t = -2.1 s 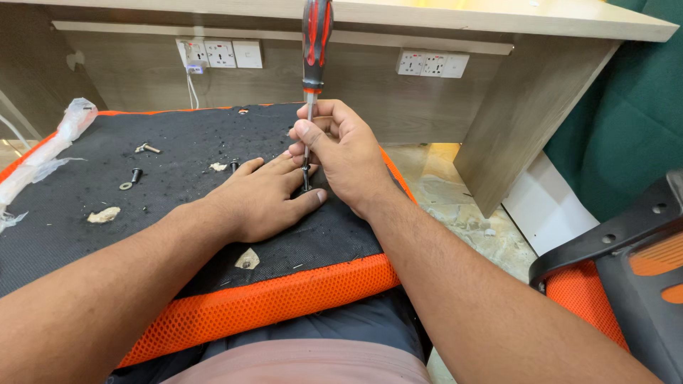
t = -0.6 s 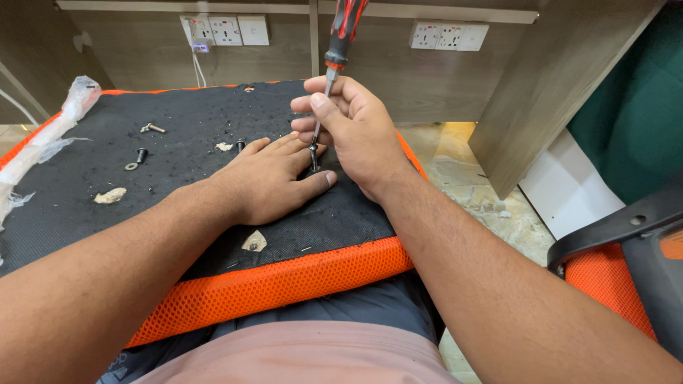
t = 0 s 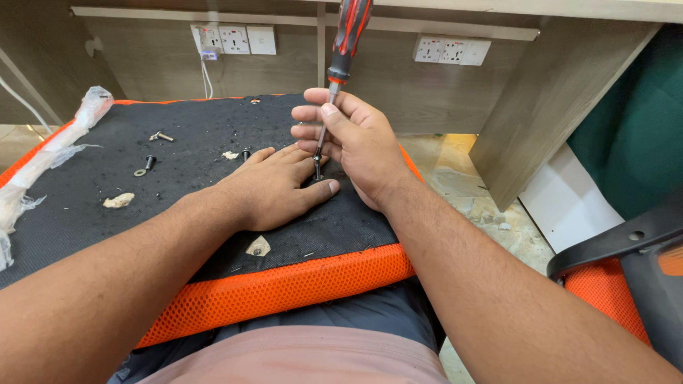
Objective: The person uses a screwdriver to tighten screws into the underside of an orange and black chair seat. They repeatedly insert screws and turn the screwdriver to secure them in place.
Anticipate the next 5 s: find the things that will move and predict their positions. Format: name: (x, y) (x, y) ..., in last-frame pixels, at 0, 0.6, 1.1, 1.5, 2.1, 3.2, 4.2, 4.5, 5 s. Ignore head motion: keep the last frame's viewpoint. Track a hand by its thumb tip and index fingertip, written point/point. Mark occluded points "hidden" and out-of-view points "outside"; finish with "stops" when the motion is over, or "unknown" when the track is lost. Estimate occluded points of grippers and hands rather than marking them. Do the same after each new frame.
red and black screwdriver: (337, 79) (325, 80) (330, 82) (323, 81) (329, 78) (333, 77) (330, 79) (323, 79) (333, 79)
right hand: (331, 106)/(311, 97) (316, 113)/(313, 109) (315, 111)/(314, 107) (313, 115)/(314, 111) (320, 106)/(314, 104) (323, 108)/(309, 103) (319, 112)/(318, 108) (317, 110)/(313, 105) (319, 113)/(316, 111)

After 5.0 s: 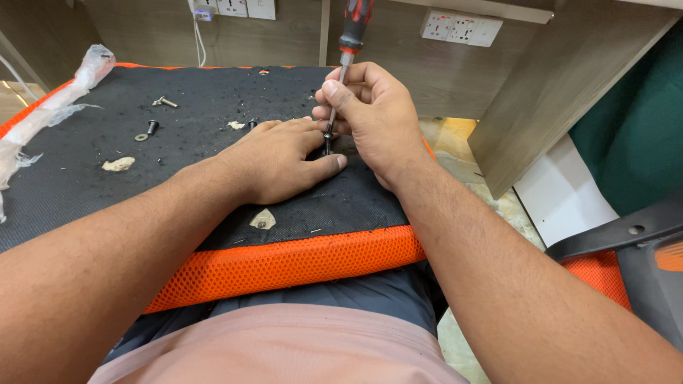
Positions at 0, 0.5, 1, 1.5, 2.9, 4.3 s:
red and black screwdriver: (349, 48) (332, 50) (337, 50) (349, 51) (336, 49) (331, 58)
left hand: (340, 163)/(315, 160) (340, 163)/(315, 160) (342, 161)/(322, 156) (345, 161)/(323, 145) (338, 163)/(311, 161) (342, 164)/(325, 150)
right hand: (332, 83)/(329, 81) (324, 89)/(321, 82) (322, 88)/(324, 82) (330, 83)/(327, 82) (332, 86)/(320, 77) (321, 93)/(317, 83)

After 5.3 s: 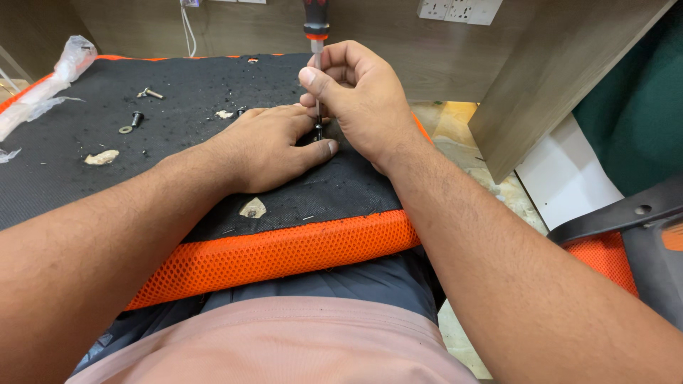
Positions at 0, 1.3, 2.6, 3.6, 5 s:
red and black screwdriver: (317, 36) (334, 38) (332, 39) (319, 40) (317, 42)
left hand: (333, 148)/(312, 138) (332, 150)/(308, 138) (331, 148)/(322, 121) (330, 148)/(310, 140) (336, 146)/(322, 125)
right hand: (308, 74)/(311, 68) (321, 67)/(309, 63) (323, 68)/(309, 62) (317, 75)/(309, 69) (311, 80)/(313, 75)

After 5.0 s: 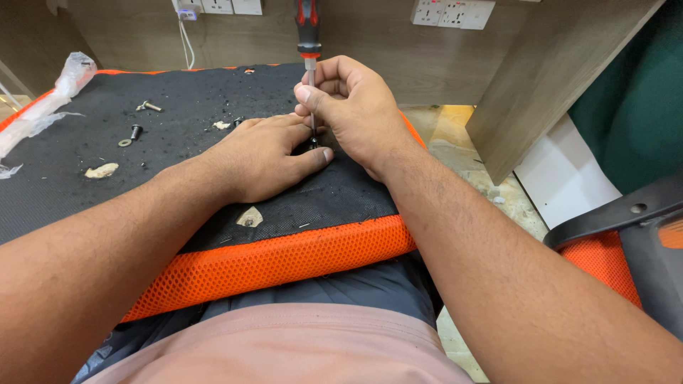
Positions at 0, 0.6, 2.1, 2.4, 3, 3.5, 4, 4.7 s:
red and black screwdriver: (309, 53) (312, 54) (320, 58) (315, 57) (325, 58) (324, 56) (317, 56) (315, 56)
left hand: (330, 155)/(317, 134) (323, 157)/(300, 154) (326, 156)/(318, 130) (325, 156)/(321, 128) (328, 156)/(318, 124) (311, 143)/(303, 134) (288, 133)/(267, 143) (290, 133)/(270, 148)

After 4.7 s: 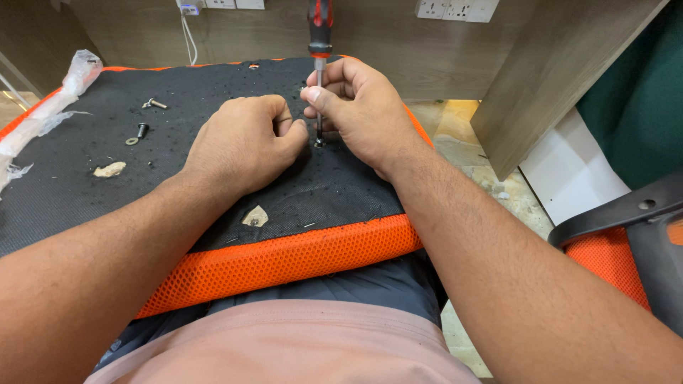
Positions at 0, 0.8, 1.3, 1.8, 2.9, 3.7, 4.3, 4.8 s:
red and black screwdriver: (320, 53) (350, 63) (345, 61) (339, 60) (320, 55) (325, 58) (330, 57) (324, 57)
left hand: (296, 131)/(276, 146) (295, 113)/(294, 117) (301, 120)/(296, 126) (301, 122)/(296, 124) (286, 102)/(265, 135) (289, 123)/(269, 137) (318, 150)/(304, 154) (322, 154)/(320, 149)
right hand: (312, 91)/(311, 84) (302, 105)/(298, 105) (306, 110)/(304, 110) (309, 111)/(309, 115) (317, 82)/(304, 91) (308, 87)/(315, 87) (321, 84)/(309, 83) (317, 85)/(305, 83)

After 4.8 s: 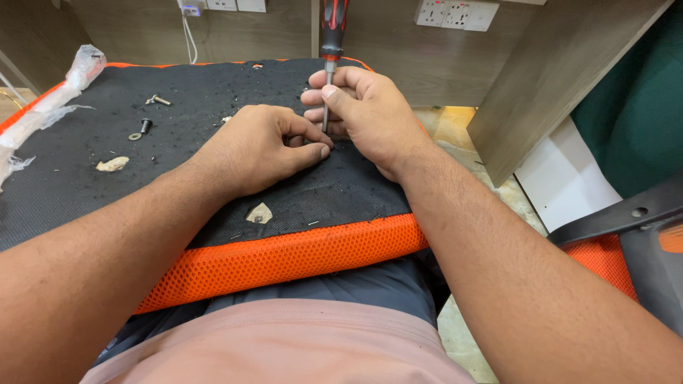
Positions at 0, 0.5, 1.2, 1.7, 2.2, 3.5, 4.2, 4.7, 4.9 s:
left hand: (327, 153)/(325, 148) (316, 151)/(309, 151) (313, 144)/(303, 146) (314, 144)/(304, 147) (315, 144)/(302, 150) (292, 120)/(274, 133) (313, 126)/(287, 138) (314, 141)/(302, 142) (321, 146)/(303, 140)

